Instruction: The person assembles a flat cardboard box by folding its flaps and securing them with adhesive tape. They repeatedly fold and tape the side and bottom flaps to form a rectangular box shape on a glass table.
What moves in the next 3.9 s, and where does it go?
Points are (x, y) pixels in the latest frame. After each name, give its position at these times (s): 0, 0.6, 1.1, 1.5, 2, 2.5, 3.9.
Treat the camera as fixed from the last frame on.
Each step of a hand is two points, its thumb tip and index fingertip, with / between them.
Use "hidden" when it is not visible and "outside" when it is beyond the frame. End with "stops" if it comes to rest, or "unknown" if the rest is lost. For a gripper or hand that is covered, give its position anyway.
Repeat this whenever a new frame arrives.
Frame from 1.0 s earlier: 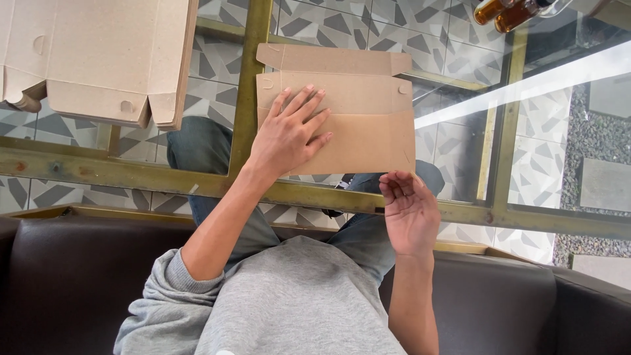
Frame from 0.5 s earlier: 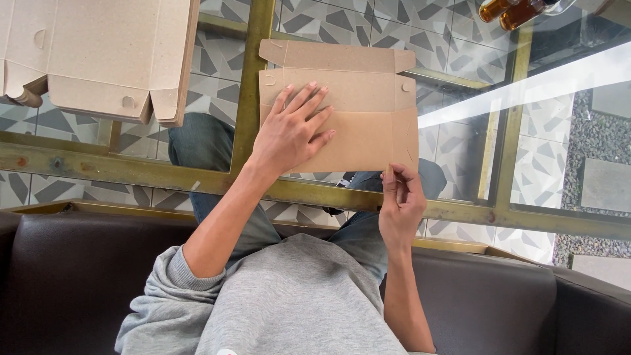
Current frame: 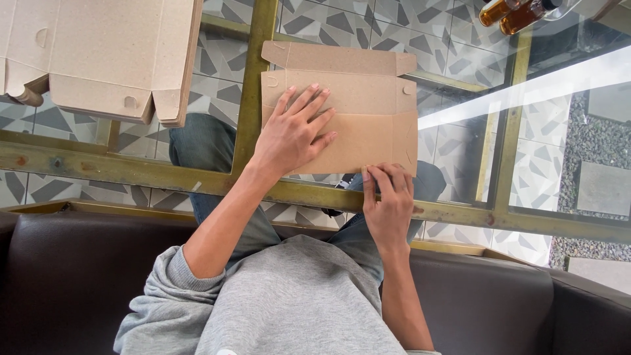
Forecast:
right hand: (365, 174)/(369, 168) (338, 187)/(352, 165) (371, 182)/(380, 178) (365, 177)/(372, 169) (331, 180)/(338, 170) (334, 178)/(342, 169) (306, 182)/(314, 167)

